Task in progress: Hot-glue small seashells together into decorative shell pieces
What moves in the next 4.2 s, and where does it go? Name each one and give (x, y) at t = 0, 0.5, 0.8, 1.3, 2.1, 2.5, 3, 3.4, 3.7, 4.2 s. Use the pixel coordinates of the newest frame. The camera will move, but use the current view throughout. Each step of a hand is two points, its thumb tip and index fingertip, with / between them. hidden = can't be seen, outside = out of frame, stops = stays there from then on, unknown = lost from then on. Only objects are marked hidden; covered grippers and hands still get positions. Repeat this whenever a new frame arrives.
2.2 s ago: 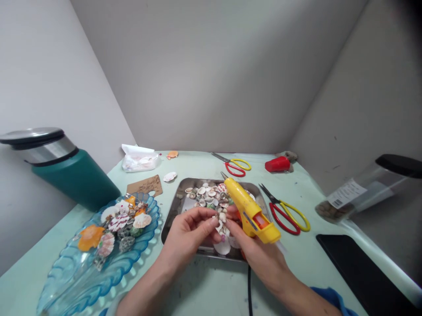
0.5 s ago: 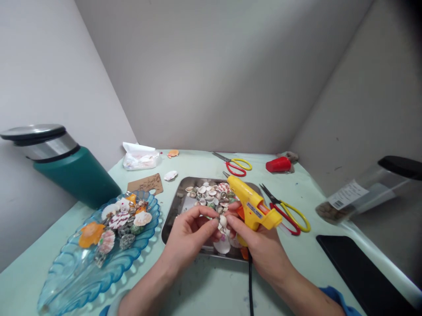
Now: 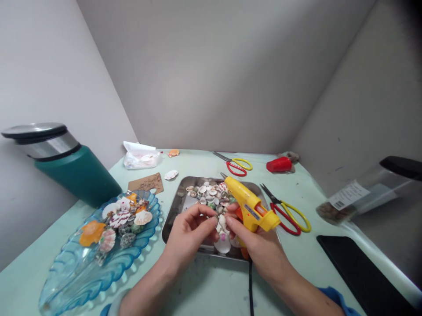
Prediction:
yellow hot glue gun: (250, 205) (249, 205) (245, 207) (225, 236) (250, 201) stops
small glued seashell cluster: (222, 224) (221, 224) (221, 224) (223, 219) (225, 212) (223, 215) (222, 219) stops
left hand: (220, 217)/(216, 218) (219, 217)/(215, 217) (219, 218)/(213, 217) (218, 225)/(212, 213) (217, 213)/(214, 209) (220, 222)/(217, 213) (219, 225)/(216, 217) (220, 226)/(222, 214) stops
right hand: (228, 214)/(229, 208) (227, 215)/(229, 208) (228, 216)/(227, 209) (229, 244)/(226, 225) (231, 211)/(232, 205) (228, 211)/(231, 206) stops

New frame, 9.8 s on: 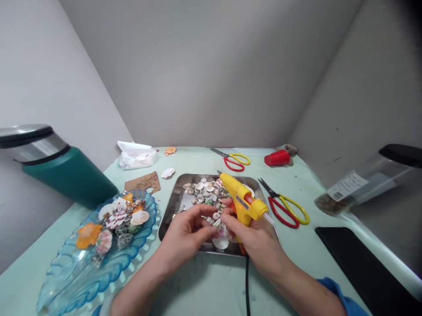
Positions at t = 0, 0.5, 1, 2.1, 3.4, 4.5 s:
yellow hot glue gun: (243, 199) (243, 199) (241, 198) (218, 227) stops
small glued seashell cluster: (217, 219) (216, 218) (213, 215) (209, 206) stops
left hand: (220, 228)/(218, 213) (218, 220)/(215, 210) (209, 210)/(208, 202) (207, 211)/(202, 196) (217, 223)/(210, 208) (210, 212)/(206, 208)
right hand: (223, 211)/(224, 203) (223, 211)/(225, 203) (223, 210)/(225, 203) (216, 207)/(214, 210) (215, 206)/(214, 210) (212, 208)/(206, 202)

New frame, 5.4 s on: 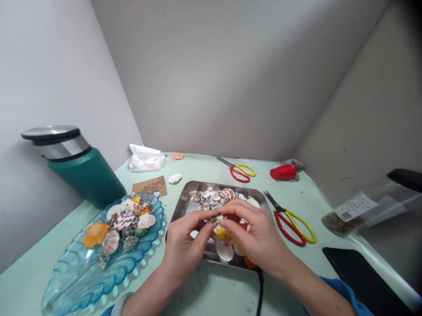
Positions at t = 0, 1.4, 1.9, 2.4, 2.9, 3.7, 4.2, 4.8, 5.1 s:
left hand: (215, 223)/(218, 215) (216, 220)/(215, 211) (219, 221)/(215, 213) (216, 215)/(213, 212) (214, 213)/(215, 211) (219, 222)/(216, 213) (219, 219)/(216, 215) stops
right hand: (225, 221)/(216, 217) (222, 218)/(217, 215) (222, 220)/(218, 220) (223, 219)/(217, 218) (224, 217)/(217, 220) (222, 216)/(226, 229) (221, 216)/(227, 229) (225, 215)/(219, 216) (225, 221)/(215, 215)

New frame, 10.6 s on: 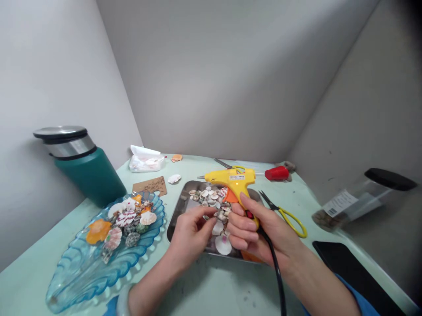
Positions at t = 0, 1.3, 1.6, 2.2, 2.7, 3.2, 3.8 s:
yellow hot glue gun: (236, 183) (217, 201) (244, 185) (275, 171) (253, 182) (240, 194) (236, 197)
left hand: (217, 217)/(219, 213) (211, 209)/(211, 208) (210, 212)/(208, 213) (219, 229)/(225, 230) (221, 214)/(218, 213) (215, 212)/(211, 209) (218, 214)/(216, 211)
right hand: (240, 193)/(245, 214) (218, 233)/(230, 254) (237, 211)/(253, 236) (263, 205)/(289, 235) (249, 207)/(243, 211) (226, 208)/(225, 201) (220, 210)/(221, 204)

